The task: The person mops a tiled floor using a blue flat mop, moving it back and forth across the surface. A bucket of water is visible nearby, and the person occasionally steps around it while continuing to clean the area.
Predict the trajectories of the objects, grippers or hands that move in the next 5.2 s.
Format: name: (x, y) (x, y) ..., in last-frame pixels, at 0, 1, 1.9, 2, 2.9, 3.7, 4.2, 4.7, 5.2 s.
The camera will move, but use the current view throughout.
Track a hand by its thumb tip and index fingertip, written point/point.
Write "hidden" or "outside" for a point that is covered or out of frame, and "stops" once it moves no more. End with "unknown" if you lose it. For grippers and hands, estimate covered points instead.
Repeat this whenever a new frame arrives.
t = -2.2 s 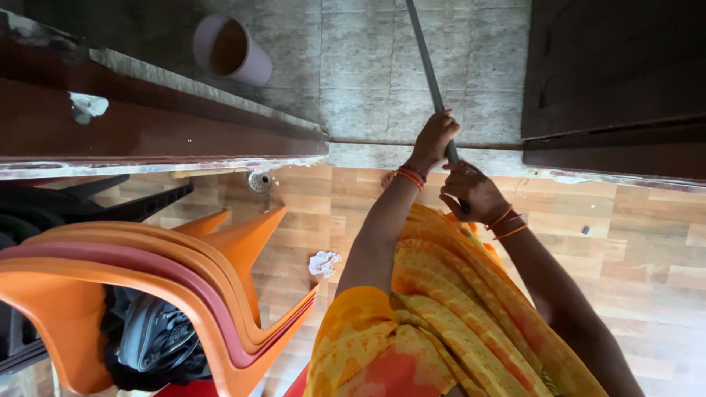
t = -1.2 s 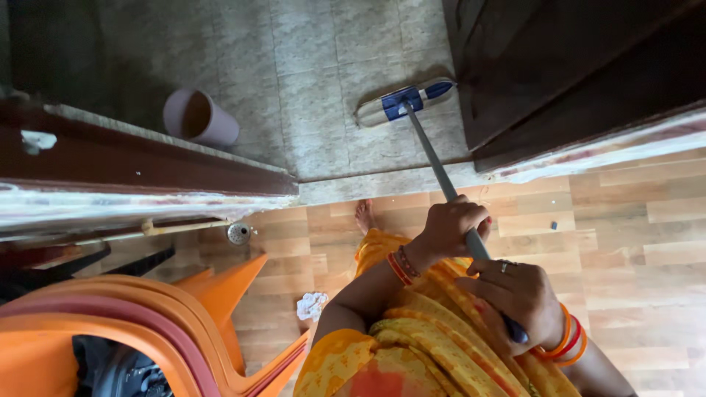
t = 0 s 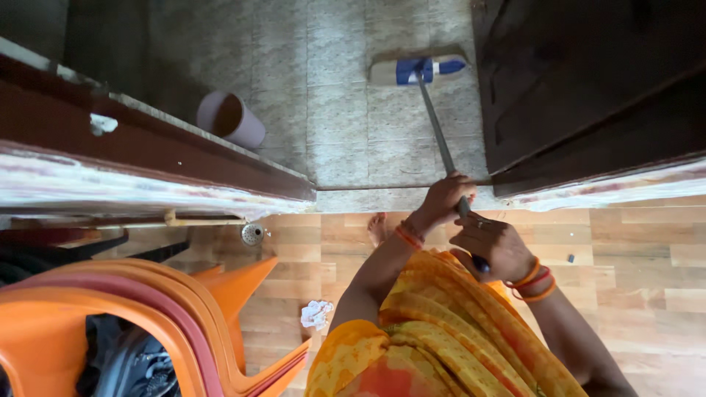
blue flat mop with grey handle: (436, 125) (410, 90) (441, 199) (443, 206) (391, 78) (420, 183) (394, 124) (389, 96) (408, 155)
left hand: (470, 202)/(470, 198) (437, 175)/(437, 166) (507, 278)/(512, 269) (518, 288)/(513, 280) (422, 165)/(424, 158) (506, 256)/(500, 248) (452, 193)/(449, 185) (422, 180)/(421, 173) (473, 231)/(468, 225)
right hand: (457, 252)/(456, 245) (422, 211)/(415, 208) (497, 336)/(484, 317) (501, 362)/(490, 347) (404, 198)/(401, 194) (501, 300)/(479, 285) (439, 228)/(415, 213) (409, 208)/(406, 205) (468, 266)/(455, 259)

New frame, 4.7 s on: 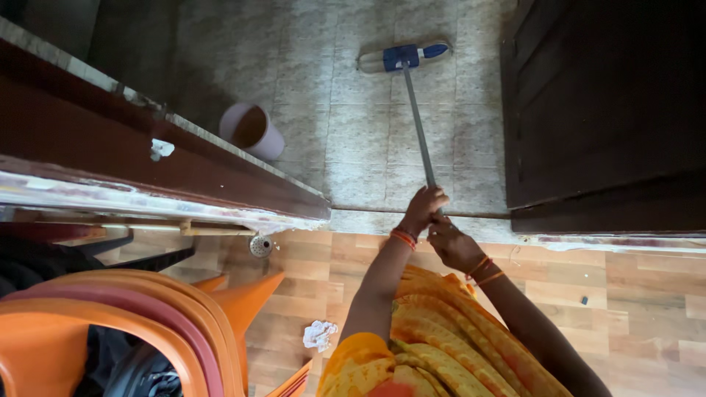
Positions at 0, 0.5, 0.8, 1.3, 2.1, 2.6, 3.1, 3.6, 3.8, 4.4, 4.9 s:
blue flat mop with grey handle: (419, 127) (445, 195) (454, 217) (417, 139) (431, 181) (441, 212) (405, 138) (424, 162) (454, 205) (492, 210) (456, 114)
left hand: (445, 211)/(444, 204) (503, 274)/(498, 267) (522, 285)/(520, 285) (459, 205)/(457, 204) (489, 262)/(480, 251) (497, 265)/(497, 266) (438, 208)/(437, 201) (472, 227)/(463, 224) (524, 276)/(507, 273) (569, 286)/(538, 290) (494, 178)/(477, 182)
right hand: (433, 241)/(431, 238) (504, 317)/(492, 308) (517, 355)/(497, 349) (456, 253)/(441, 248) (482, 303)/(479, 299) (501, 359)/(486, 352) (433, 263)/(429, 254) (460, 289)/(452, 285) (506, 350)/(493, 341) (584, 395)/(553, 368) (474, 212)/(470, 203)

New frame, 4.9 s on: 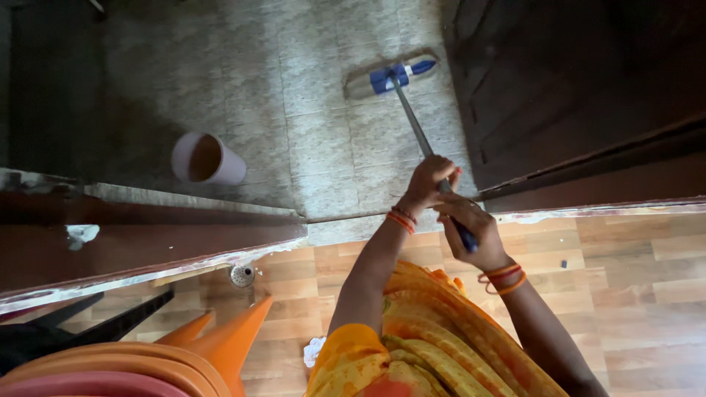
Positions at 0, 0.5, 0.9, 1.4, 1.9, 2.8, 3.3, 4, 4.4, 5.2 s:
blue flat mop with grey handle: (413, 119) (413, 145) (461, 289) (429, 230) (385, 105) (444, 257) (389, 148) (396, 168) (422, 255) (404, 172)
left hand: (461, 176)/(446, 182) (452, 221)/(447, 216) (539, 357)/(539, 351) (516, 299)/(494, 307) (424, 183)/(425, 176) (537, 317)/(528, 318) (447, 216)/(438, 220) (453, 240)/(450, 238) (518, 329)/(523, 318) (472, 211)/(464, 205)
right hand: (447, 221)/(441, 213) (445, 277)/(445, 272) outside outside/(494, 384) (405, 231)/(404, 228) outside (430, 267)/(415, 260) (450, 297)/(446, 286) outside/(511, 395) (453, 252)/(445, 246)

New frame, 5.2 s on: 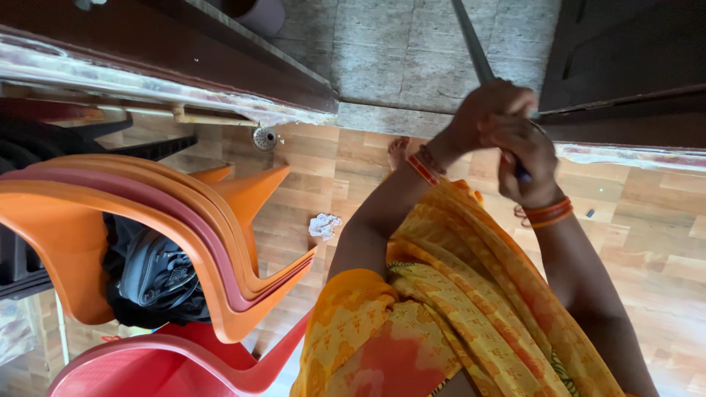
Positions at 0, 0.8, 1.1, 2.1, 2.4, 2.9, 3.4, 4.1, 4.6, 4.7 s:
blue flat mop with grey handle: (471, 39) (455, 92) (458, 102) outside (483, 90) (496, 96) (476, 14) (543, 113) outside outside
left hand: (536, 113)/(528, 106) (531, 197)/(533, 184) (551, 205)/(543, 201) (481, 107)/(482, 98) (554, 191)/(549, 182) (554, 171)/(531, 178) (516, 117)/(509, 116) (585, 207)/(564, 210) (535, 103)/(523, 105) (516, 95)/(510, 94)
right hand: (502, 146)/(494, 136) (501, 253)/(506, 228) (522, 284)/(526, 256) (469, 160)/(482, 123) (546, 217)/(555, 194) (555, 260)/(530, 248) (510, 172)/(494, 160) (582, 307)/(560, 283) (517, 150)/(502, 134) (497, 136)/(494, 122)

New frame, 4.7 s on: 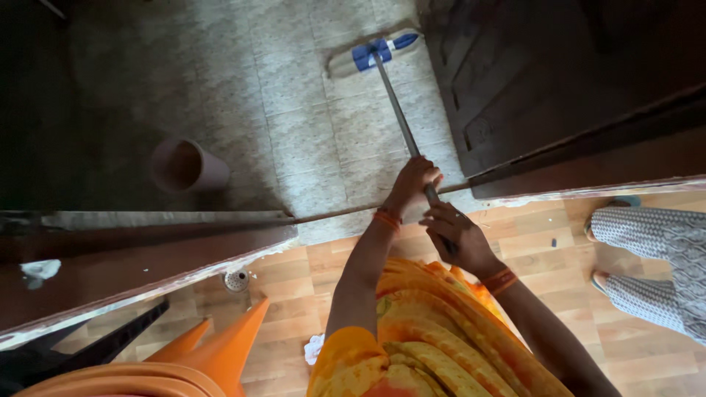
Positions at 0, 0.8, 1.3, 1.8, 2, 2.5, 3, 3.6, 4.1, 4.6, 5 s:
blue flat mop with grey handle: (397, 108) (445, 222) (437, 203) (387, 117) (388, 133) (436, 239) (394, 160) (377, 115) (419, 231) (374, 168) (340, 92)
left hand: (438, 178)/(433, 180) (518, 294)/(510, 289) (515, 265)/(493, 274) (425, 201)/(429, 191) (430, 222)/(432, 211) (520, 300)/(516, 300) (460, 237)/(450, 230) (425, 189)/(428, 183) (515, 297)/(512, 295) (445, 242)/(439, 243) (386, 167)/(388, 155)
right hand: (432, 232)/(424, 222) (530, 364)/(519, 351) (513, 336)/(496, 331) (425, 237)/(422, 235) (433, 260)/(429, 257) (535, 391)/(512, 381) (460, 280)/(431, 259) (421, 238)/(417, 216) (526, 388)/(505, 360) (437, 295)/(418, 288) (371, 209)/(375, 203)

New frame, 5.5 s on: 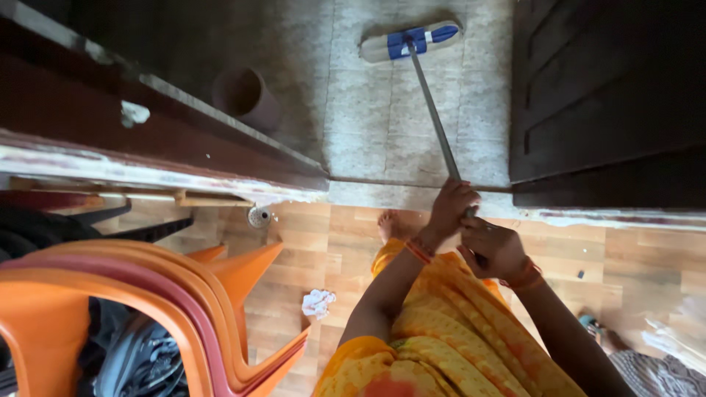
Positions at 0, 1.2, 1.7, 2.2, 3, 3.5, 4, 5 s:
blue flat mop with grey handle: (434, 111) (407, 50) (417, 126) (438, 176) (387, 70) (455, 165) (500, 160) (466, 118)
left hand: (475, 209)/(475, 204) (428, 137)/(432, 129) (465, 209)/(465, 205) (514, 256)/(515, 247) (427, 158)/(424, 140) (518, 245)/(505, 236) (545, 233)/(520, 242) (481, 214)/(483, 204)
right hand: (461, 245)/(466, 245) (407, 166)/(412, 134) (457, 250)/(452, 233) (516, 313)/(504, 299) (423, 195)/(416, 189) (506, 312)/(488, 304) (532, 308)/(511, 285) (474, 253)/(475, 252)

